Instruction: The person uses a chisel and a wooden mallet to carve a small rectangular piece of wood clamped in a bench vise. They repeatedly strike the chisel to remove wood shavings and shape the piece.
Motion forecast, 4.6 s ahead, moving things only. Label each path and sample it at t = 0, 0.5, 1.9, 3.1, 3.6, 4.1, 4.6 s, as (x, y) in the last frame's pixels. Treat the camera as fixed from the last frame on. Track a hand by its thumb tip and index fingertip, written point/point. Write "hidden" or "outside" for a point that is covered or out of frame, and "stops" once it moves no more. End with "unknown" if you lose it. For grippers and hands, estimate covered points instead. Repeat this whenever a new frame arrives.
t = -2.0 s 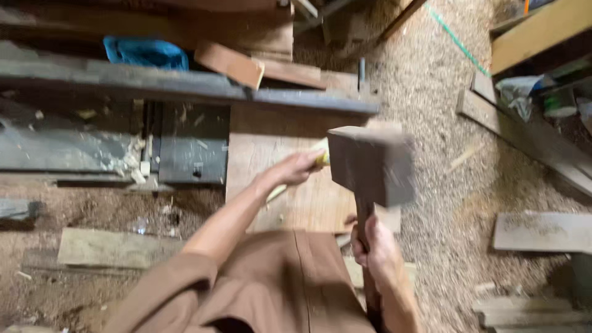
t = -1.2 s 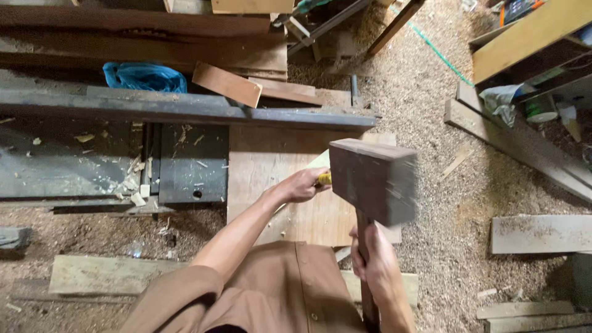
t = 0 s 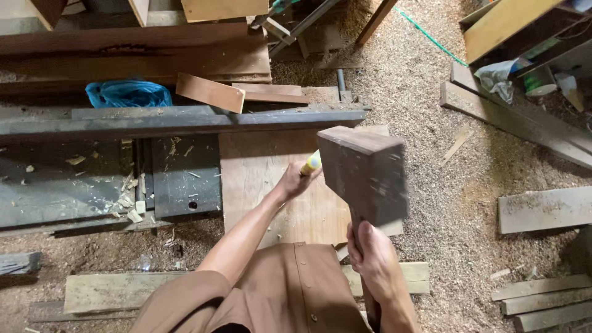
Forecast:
wooden mallet: (364, 182) (348, 177) (350, 177) (346, 180) (361, 180) (362, 178) (371, 187)
right hand: (368, 222)/(346, 241) (347, 222)/(340, 230) (357, 214)/(339, 232) (355, 215)/(339, 238) (363, 218)/(345, 237) (367, 223)/(353, 251) (374, 226)/(352, 243)

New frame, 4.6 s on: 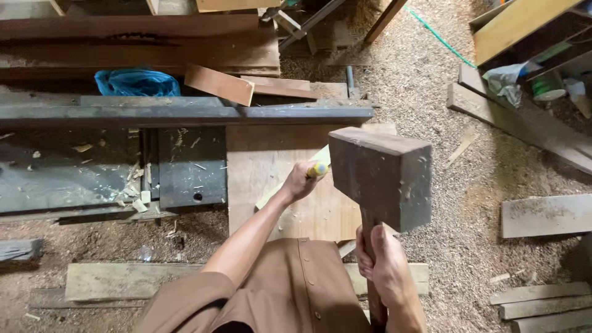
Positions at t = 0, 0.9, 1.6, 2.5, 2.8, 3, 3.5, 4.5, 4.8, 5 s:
wooden mallet: (379, 187) (363, 183) (366, 179) (351, 192) (368, 197) (340, 185) (351, 191) (368, 197) (354, 193) (375, 196)
yellow-handled chisel: (315, 170) (312, 168) (282, 159) (308, 182) (308, 180) (304, 179) (309, 183) stops
left hand: (318, 174)/(318, 174) (320, 172)/(320, 171) (301, 155)/(296, 169) (315, 186)/(317, 185) (315, 182)/(310, 184) (313, 182)/(316, 181) (315, 180)/(319, 179) (317, 183)/(315, 183) stops
right hand: (381, 227)/(357, 243) (366, 222)/(345, 239) (372, 220)/(350, 240) (361, 234)/(350, 256) (372, 239)/(355, 260) (352, 227)/(346, 252) (360, 230)/(345, 252) (356, 253)/(355, 269) (360, 229)/(341, 253) (376, 241)/(356, 262)

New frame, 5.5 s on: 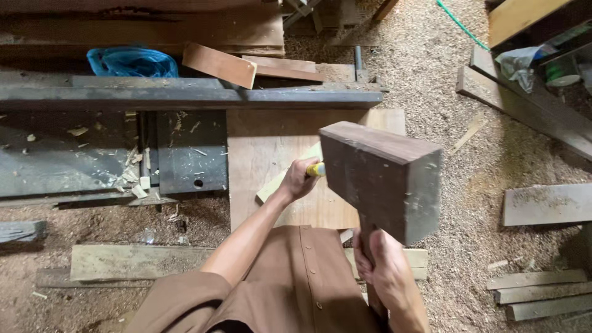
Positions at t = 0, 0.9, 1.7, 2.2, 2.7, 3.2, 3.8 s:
wooden mallet: (380, 188) (362, 187) (362, 182) (358, 181) (342, 170) (354, 178) (356, 177)
yellow-handled chisel: (314, 170) (309, 168) (271, 169) (291, 160) (303, 162) (309, 167) (307, 169)
left hand: (319, 170)/(317, 169) (318, 168)/(317, 168) (286, 173)/(287, 169) (301, 167)/(295, 165) (310, 171)/(304, 166) (317, 172)/(312, 165) (312, 177)/(308, 170)
right hand: (381, 232)/(353, 244) (361, 224)/(346, 246) (367, 223)/(350, 244) (364, 222)/(345, 241) (349, 214)/(339, 236) (359, 215)/(347, 239) (362, 219)/(354, 247)

